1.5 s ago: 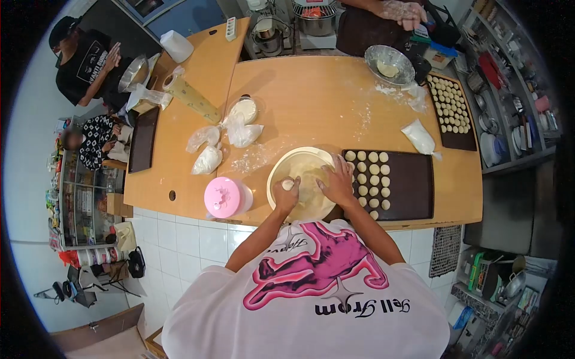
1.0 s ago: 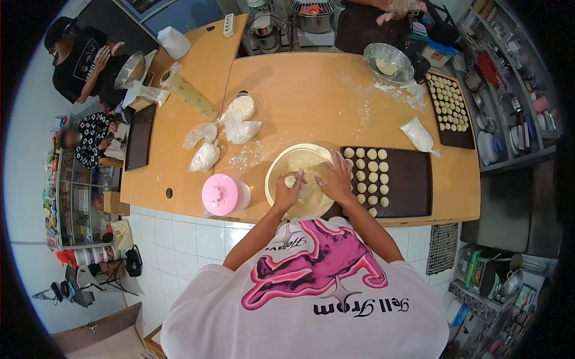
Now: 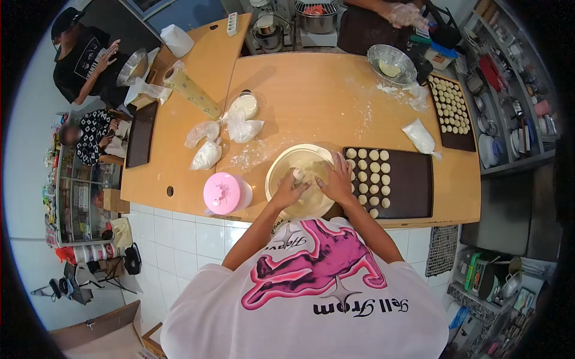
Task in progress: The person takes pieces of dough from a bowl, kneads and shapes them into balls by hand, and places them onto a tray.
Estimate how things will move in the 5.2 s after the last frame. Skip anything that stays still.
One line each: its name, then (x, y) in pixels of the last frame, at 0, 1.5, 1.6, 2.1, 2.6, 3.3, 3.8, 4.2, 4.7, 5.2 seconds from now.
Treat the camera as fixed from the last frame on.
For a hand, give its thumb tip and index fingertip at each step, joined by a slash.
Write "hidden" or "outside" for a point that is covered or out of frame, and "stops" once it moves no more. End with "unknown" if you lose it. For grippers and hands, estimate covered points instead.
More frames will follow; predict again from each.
large dough lump: (297, 176) (302, 188) (303, 188) (300, 188) (300, 190) (300, 188) (295, 191) (292, 191) stops
small dough ball: hidden hidden hidden hidden hidden (309, 187) (316, 186) (317, 178) hidden hidden
left hand: (307, 179)/(302, 175) (303, 194)/(300, 188) (302, 193)/(300, 189) (303, 193)/(301, 187) (300, 193)/(301, 187) (302, 193)/(299, 186) (300, 194)/(299, 188) (317, 176)/(312, 153) (312, 162)/(327, 154) (285, 164)/(311, 152)
right hand: (319, 178)/(324, 163) (304, 189)/(305, 184) (305, 193)/(305, 184) (308, 193)/(305, 183) (314, 197)/(307, 188) (306, 190)/(304, 186) (314, 191)/(310, 185) (326, 160)/(311, 166) (299, 174)/(303, 149) (292, 217)/(280, 192)

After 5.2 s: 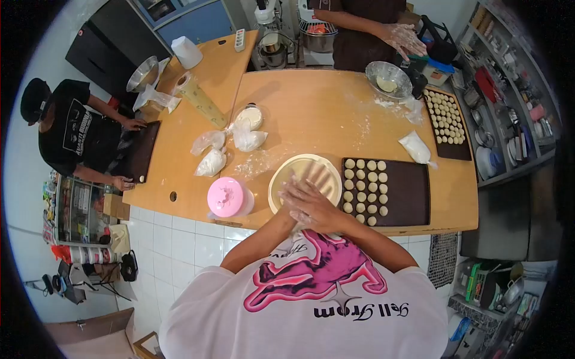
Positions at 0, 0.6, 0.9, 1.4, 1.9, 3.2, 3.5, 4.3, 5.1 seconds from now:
small dough ball: hidden hidden hidden hidden hidden (324, 191) (308, 197) hidden hidden
left hand: (287, 169)/(312, 158) (315, 185)/(337, 185) (300, 181)/(328, 175) (309, 191)/(337, 191) (299, 184)/(321, 185) (289, 234)/(292, 234) (292, 194)/(310, 197) (305, 186)/(322, 184) (287, 161)/(311, 157)
right hand: (293, 216)/(282, 193) (300, 194)/(295, 171) (300, 205)/(290, 182) (303, 197)/(298, 174) (292, 188)/(290, 168) (325, 188)/(320, 195) (308, 200)/(302, 191) (301, 198)/(300, 176) (290, 192)/(287, 170)

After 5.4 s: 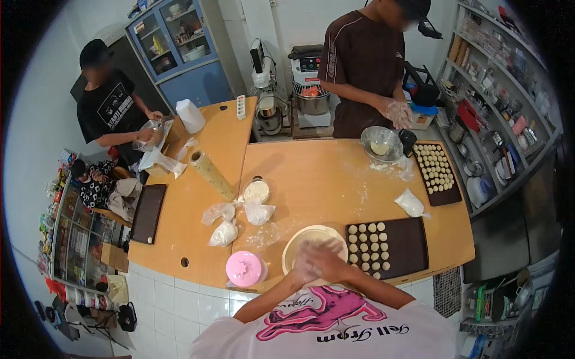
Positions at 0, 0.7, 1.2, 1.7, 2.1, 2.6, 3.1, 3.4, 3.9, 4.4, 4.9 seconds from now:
left hand: (307, 239)/(329, 237) (317, 240)/(343, 242) (309, 240)/(331, 235) (317, 253)/(331, 241) (298, 230)/(318, 221) (320, 239)/(337, 231) (306, 227)/(330, 221) (305, 233)/(326, 223) (310, 231)/(332, 225) (312, 234)/(331, 228) (315, 235)/(333, 236)
right hand: (308, 266)/(302, 248) (304, 264)/(293, 246) (306, 261)/(296, 245) (304, 269)/(292, 254) (304, 262)/(296, 246) (310, 252)/(304, 234) (312, 260)/(303, 242) (310, 261)/(298, 243) (310, 259)/(305, 250) (309, 256)/(303, 236) (328, 216)/(328, 205)

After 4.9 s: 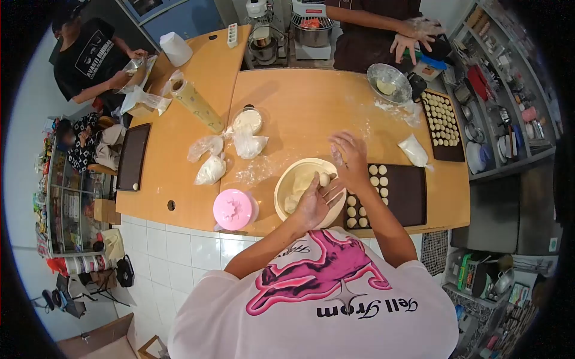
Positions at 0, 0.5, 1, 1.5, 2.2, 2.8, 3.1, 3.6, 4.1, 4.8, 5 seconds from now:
small dough ball: (324, 180) (325, 182) (407, 205) (386, 223) stops
left hand: (314, 172)/(334, 176) (310, 174)/(338, 187) (270, 174)/(296, 178) (272, 175)/(296, 178) (269, 176)/(293, 180) (270, 176)/(293, 180) (267, 177)/(290, 180) stops
right hand: (331, 151)/(331, 138) (326, 192)/(326, 173) (408, 203)/(404, 202) (383, 225)/(390, 221) (384, 226)/(389, 221) (382, 218)/(388, 210) (383, 215)/(389, 209) (383, 224)/(389, 215) (382, 226)/(387, 220) (384, 226)/(390, 220) (386, 225)/(392, 219)

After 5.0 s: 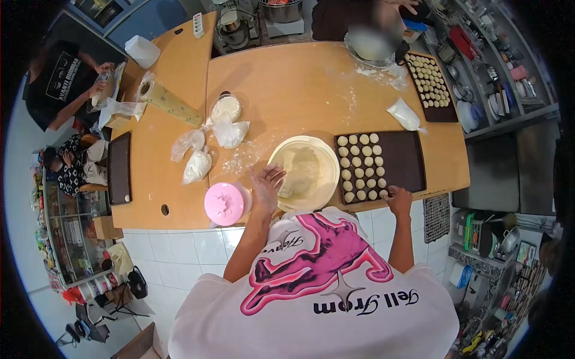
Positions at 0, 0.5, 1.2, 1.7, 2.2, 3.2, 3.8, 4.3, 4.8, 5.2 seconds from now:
large dough lump: (292, 188) (292, 188) (291, 170) (285, 176) (280, 172) (282, 173) (278, 170) (277, 172) (280, 167) (274, 168)
cream plastic mixing bowl: (303, 173) (303, 173) (303, 173) (303, 173) (293, 174) stops
left hand: (250, 167)/(275, 165) (255, 167)/(268, 167) (284, 181)/(271, 167) (293, 182)/(285, 164) (287, 167)/(287, 162) (289, 164)/(287, 161) (289, 162)/(288, 177) (285, 167)/(286, 176) (290, 171)/(287, 163) (283, 164)/(286, 167)
right hand: (385, 195)/(390, 188) (302, 193)/(295, 174) (287, 171)/(287, 171) (282, 180)/(279, 177) (314, 157)/(318, 142) (310, 172)/(312, 150) (309, 175)/(310, 153) stops

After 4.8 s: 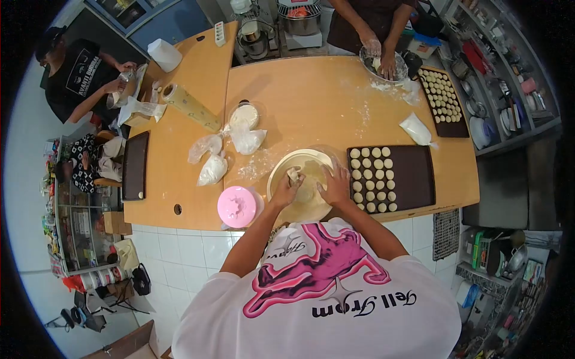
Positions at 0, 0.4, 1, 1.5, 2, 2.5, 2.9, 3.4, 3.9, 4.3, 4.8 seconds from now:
large dough lump: (294, 175) (288, 176) (292, 177) (296, 174) (289, 175) (294, 176) (312, 182) (312, 181) (314, 186) (314, 188) (312, 183)
small dough piece: hidden hidden hidden hidden hidden hidden hidden hidden hidden (324, 185) (318, 169)
left hand: (303, 179)/(300, 171) (297, 172)/(300, 175) (305, 172)/(303, 182) (307, 175)/(302, 174) (298, 172)/(298, 178) (300, 172)/(298, 179) (317, 185)/(312, 174) (311, 189)/(306, 180) (311, 192)/(308, 184) (313, 193)/(311, 184) (321, 179)/(316, 162)
right hand: (320, 184)/(324, 166) (320, 185)/(324, 166) (320, 186)/(324, 167) (319, 185)/(324, 167) (321, 185)/(325, 167) (319, 183)/(325, 167) (307, 184)/(308, 168) (311, 186)/(310, 177) (318, 189)/(313, 182) (319, 191)/(316, 188) (330, 162)/(319, 164)

